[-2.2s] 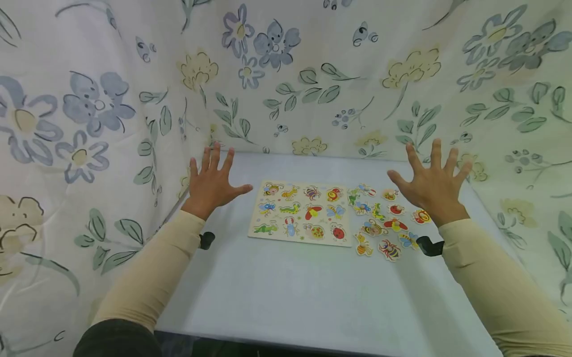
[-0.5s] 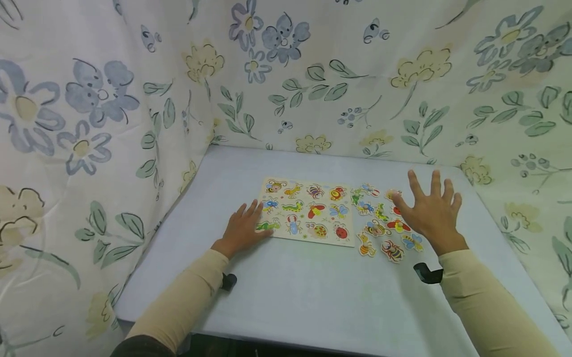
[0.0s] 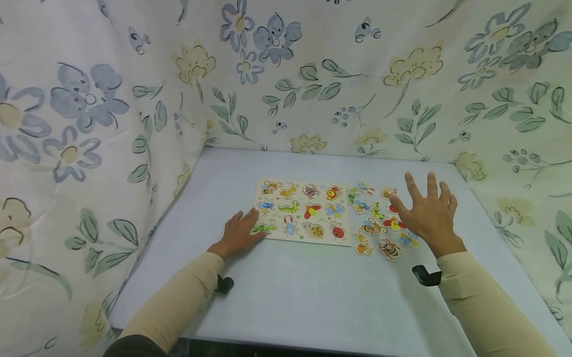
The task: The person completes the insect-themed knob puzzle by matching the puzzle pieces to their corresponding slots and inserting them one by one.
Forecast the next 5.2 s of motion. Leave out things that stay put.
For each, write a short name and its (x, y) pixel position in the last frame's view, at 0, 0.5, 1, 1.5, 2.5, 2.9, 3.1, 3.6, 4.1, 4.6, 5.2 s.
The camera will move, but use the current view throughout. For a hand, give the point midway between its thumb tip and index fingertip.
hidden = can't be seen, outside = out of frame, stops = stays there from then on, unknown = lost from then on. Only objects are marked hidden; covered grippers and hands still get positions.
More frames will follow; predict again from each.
bee puzzle piece: (371, 227) (371, 227) (371, 227) (371, 227) (367, 227) (366, 223) (363, 208) (347, 185) (320, 174) (296, 175) (277, 178)
right hand: (402, 185) (404, 189) (391, 199) (385, 205) (369, 227) (369, 221) (367, 210) (348, 186) (322, 175) (296, 176) (275, 179)

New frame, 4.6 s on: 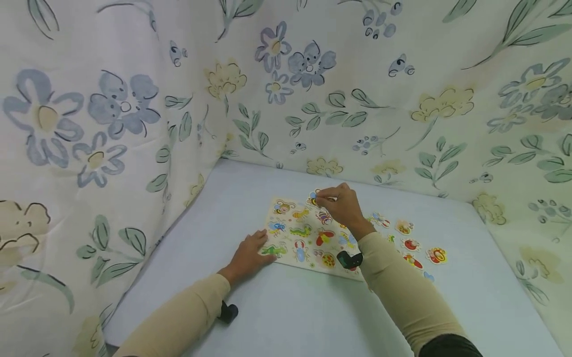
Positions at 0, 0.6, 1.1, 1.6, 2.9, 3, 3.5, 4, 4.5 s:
bee puzzle piece: (316, 198) (295, 199) (284, 203) (279, 207) stops
right hand: (316, 199) (293, 199) (284, 202) (279, 206) (280, 204) (282, 201) (309, 194) (348, 199) (384, 223)

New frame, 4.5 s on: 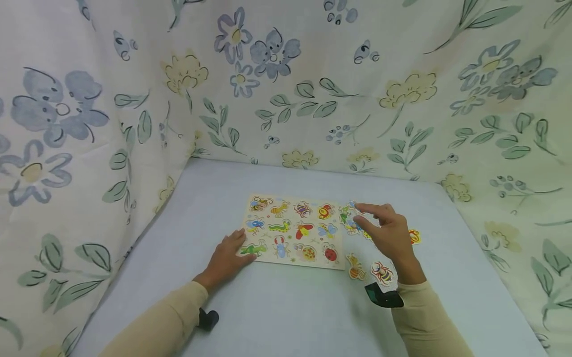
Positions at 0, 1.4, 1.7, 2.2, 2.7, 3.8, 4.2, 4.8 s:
orange ant puzzle piece: (355, 267) (355, 267) (359, 268) (357, 265) (358, 261) (332, 213) (313, 200) (289, 200)
right hand: (357, 213) (353, 267) (353, 269) (354, 268) (355, 261) (330, 216) (311, 200) (286, 199)

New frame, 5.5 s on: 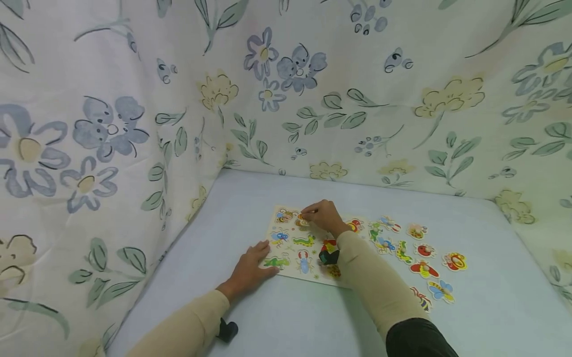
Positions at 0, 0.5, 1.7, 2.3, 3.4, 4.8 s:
right hand: (301, 216) (299, 220) (298, 222) (332, 222) (426, 255) (419, 295)

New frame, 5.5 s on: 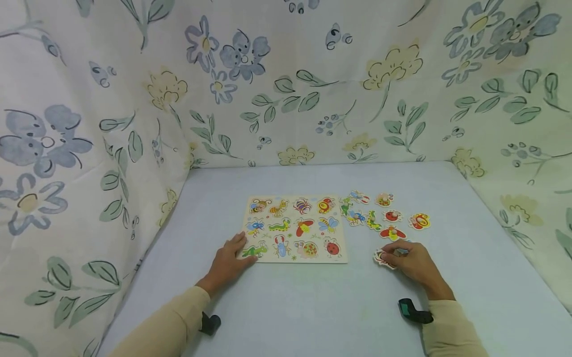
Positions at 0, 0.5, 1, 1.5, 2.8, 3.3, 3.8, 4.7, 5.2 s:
spider puzzle piece: (385, 258) (385, 259) (384, 260) (368, 230) (304, 194) (298, 201) (298, 207) stops
right hand: (383, 256) (385, 261) (385, 260) (368, 231) (302, 193) (297, 198) (297, 205) (297, 208) (305, 204)

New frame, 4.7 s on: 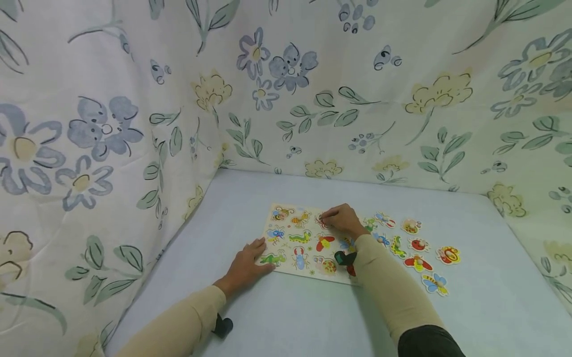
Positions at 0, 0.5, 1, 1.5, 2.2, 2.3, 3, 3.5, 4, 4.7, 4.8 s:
red and yellow snail puzzle piece: (449, 255) (449, 255) (449, 255) (449, 255) (449, 255) (449, 255) (449, 251) (446, 252) (445, 252) (436, 230) (430, 226)
right hand: (322, 220) (332, 218) (373, 227) (425, 233) (459, 244) (458, 245) (454, 248) (452, 245) (452, 252) (442, 230) (436, 226)

